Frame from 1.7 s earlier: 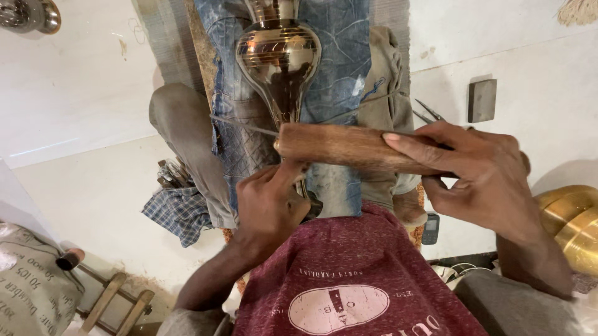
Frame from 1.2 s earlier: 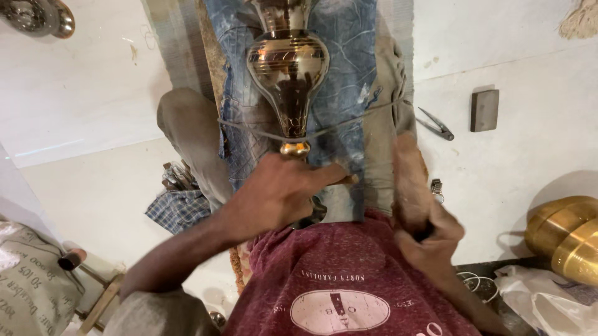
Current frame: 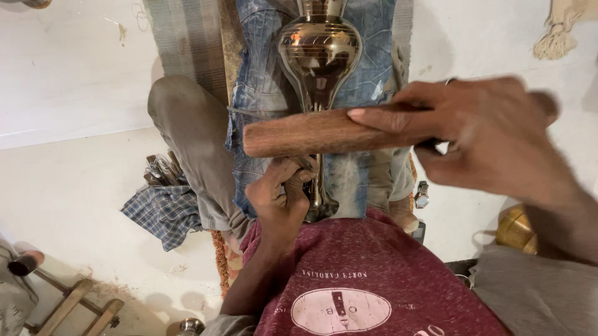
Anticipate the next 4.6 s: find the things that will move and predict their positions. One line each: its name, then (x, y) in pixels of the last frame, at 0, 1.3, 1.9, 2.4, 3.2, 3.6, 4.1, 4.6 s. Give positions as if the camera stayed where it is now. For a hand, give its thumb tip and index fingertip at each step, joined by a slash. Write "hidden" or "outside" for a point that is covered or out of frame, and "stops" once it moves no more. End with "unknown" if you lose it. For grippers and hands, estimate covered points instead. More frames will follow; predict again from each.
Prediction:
wooden mallet stick: (397, 126) (414, 162) (386, 164) (399, 183) (372, 136) (348, 117) (400, 159) (413, 164)
small metal chisel: (305, 164) hidden hidden (348, 171) (308, 170) (309, 172) hidden hidden
left hand: (296, 168)/(301, 154) (296, 184)/(298, 174) (308, 197)/(318, 167) (321, 187)/(348, 164) (305, 168)/(310, 157) (298, 174)/(308, 162) (294, 194)/(296, 184) (297, 195)/(296, 189)
right hand: (411, 134)/(372, 109) (413, 193)/(377, 153) (420, 181)/(403, 154) (410, 212)/(418, 173) (382, 181)/(395, 135) (417, 149)/(379, 124) (414, 178)/(350, 153) (400, 208)/(349, 168)

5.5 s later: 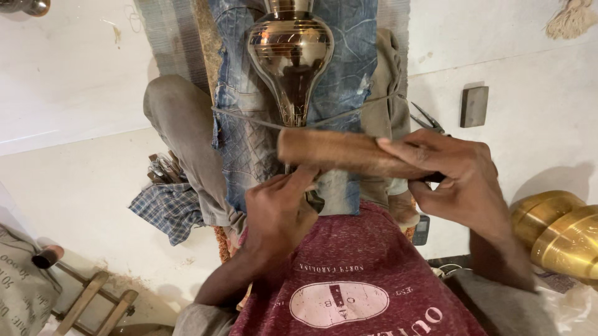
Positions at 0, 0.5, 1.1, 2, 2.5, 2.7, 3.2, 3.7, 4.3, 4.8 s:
wooden mallet stick: (378, 157) (377, 157) (315, 242) (303, 241) (387, 172) (388, 154) (401, 124) (393, 145) (410, 174) (382, 174)
small metal chisel: hidden hidden (269, 168) (253, 154) (291, 154) (299, 155) (305, 158) (320, 159) (336, 160) (301, 146)
left hand: (299, 195)/(312, 170) (287, 187)/(299, 168) (276, 177)/(265, 155) (258, 153)/(258, 146) (291, 161)/(286, 139) (286, 168)/(293, 139) (282, 184)/(294, 141) (293, 186)/(309, 144) (302, 182)/(328, 155) (294, 160)/(304, 149)
right hand: (416, 179)/(398, 143) (406, 166)/(380, 136) (321, 221)/(327, 197) (277, 239)/(281, 225) (365, 197)/(368, 183) (382, 189)/(392, 153) (419, 160)/(420, 119) (418, 165)/(407, 133) (398, 202)/(417, 167) (379, 213)/(391, 171)

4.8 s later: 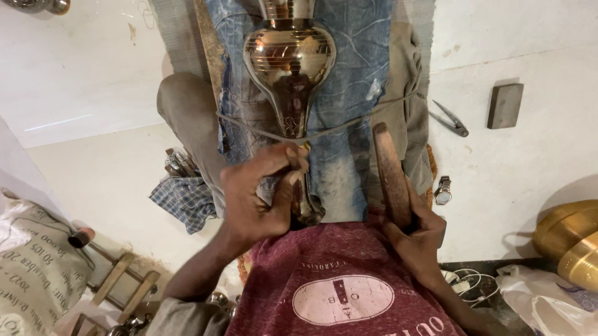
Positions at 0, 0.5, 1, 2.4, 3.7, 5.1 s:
wooden mallet stick: (393, 179) (408, 141) (403, 143) (436, 173) (404, 147) (378, 159)
small metal chisel: (301, 157) (311, 163) (297, 161) (331, 171) (307, 168) (304, 182)
left hand: (294, 170)/(302, 162) (288, 189)/(305, 153) (296, 186)/(293, 151) (309, 195)/(324, 163) (279, 181)/(301, 155) (296, 202)/(296, 177)
right hand: (388, 219)/(403, 177) (415, 188)/(430, 146) (453, 176)/(433, 133) (443, 211)/(437, 174) (411, 193)/(426, 154) (432, 177)/(383, 152)

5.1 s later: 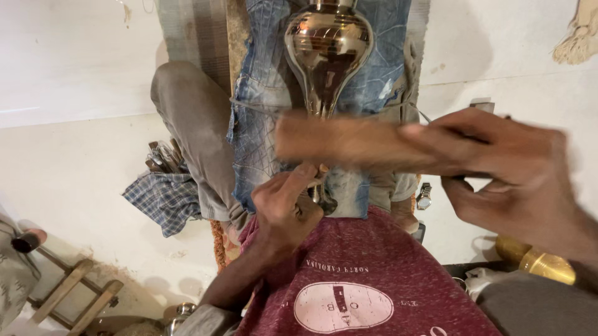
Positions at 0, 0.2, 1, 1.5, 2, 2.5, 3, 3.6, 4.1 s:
wooden mallet stick: (402, 147) (418, 163) (419, 176) (411, 171) (403, 120) (405, 109) (401, 117) (440, 163) (448, 148)
small metal chisel: (320, 172) (321, 172) (328, 171) (318, 168) (308, 166) (301, 174) (305, 177) (320, 176) (333, 176)
left hand: (309, 193)/(313, 165) (313, 200)/(325, 161) (305, 175)/(334, 160) (303, 177)/(330, 159) (295, 171)/(307, 162) (295, 180)/(300, 168) (296, 178)/(304, 174) (299, 188)/(323, 170) (320, 184)/(337, 164)
right hand: (447, 167)/(414, 137) (454, 186)/(442, 150) (411, 211)/(430, 169) (439, 181)/(428, 163) (437, 161)/(399, 119) (450, 128)/(361, 104) (459, 156)/(407, 98) (465, 179)/(422, 151) (449, 188)/(470, 145)

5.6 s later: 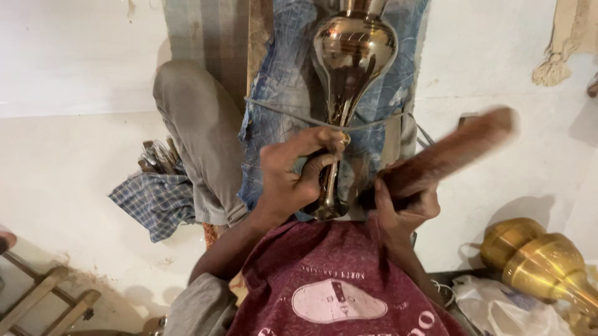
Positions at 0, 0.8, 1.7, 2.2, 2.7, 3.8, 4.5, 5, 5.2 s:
wooden mallet stick: (439, 161) (439, 154) (386, 103) (429, 121) (409, 173) (426, 191) (402, 105) (402, 99) (420, 135)
small metal chisel: (340, 143) (355, 150) (324, 142) (349, 142) (370, 152) (339, 165) (316, 150) (338, 142) (350, 148)
left hand: (322, 154)/(336, 141) (323, 162)/(346, 151) (317, 149)/(331, 140) (324, 170)/(349, 129) (330, 172)/(368, 141) (323, 163)/(348, 159) (309, 161)/(315, 146) (320, 153)/(340, 133) (320, 177)/(344, 145)
right hand: (381, 177)/(404, 165) (451, 189)/(456, 154) (447, 139)/(403, 87) (421, 180)/(445, 135) (411, 205)/(431, 162) (443, 217)/(471, 185) (469, 132)/(404, 90) (427, 158)/(430, 103) (445, 178)/(461, 130)

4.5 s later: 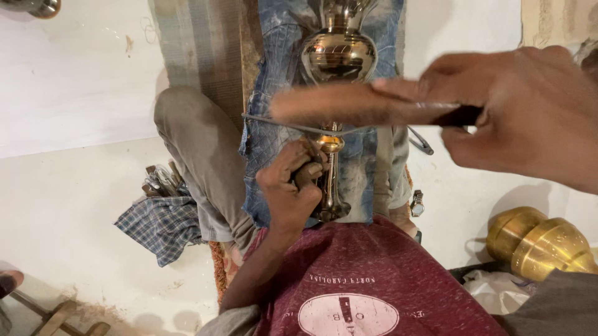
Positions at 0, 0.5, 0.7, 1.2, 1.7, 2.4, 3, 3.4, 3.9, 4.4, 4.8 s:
wooden mallet stick: (392, 105) (392, 100) (413, 132) (419, 184) (415, 207) (390, 108) (446, 93) (433, 174) (462, 252) (442, 191) (401, 140)
small metal chisel: (316, 156) (336, 147) (348, 151) (357, 168) (347, 186) (317, 160) (347, 161) (351, 172) (354, 204) (337, 177) (336, 164)
left hand: (310, 167)/(315, 152) (320, 158)/(338, 137) (322, 182)/(343, 148) (322, 177)/(356, 166) (327, 169)/(353, 179) (309, 170)/(318, 159) (320, 180)/(342, 154) (316, 188)/(347, 164) (341, 178)/(360, 192) (311, 184)/(340, 162) (320, 175)/(337, 164)
right hand: (458, 124)/(393, 92) (423, 154)/(419, 101) (442, 171)/(451, 124) (427, 213)/(449, 174) (434, 224)/(456, 207) (461, 144)/(403, 105) (433, 171)/(434, 134) (436, 213)/(437, 176) (441, 245)/(452, 231) (465, 224)/(456, 188) (438, 172)/(403, 136)

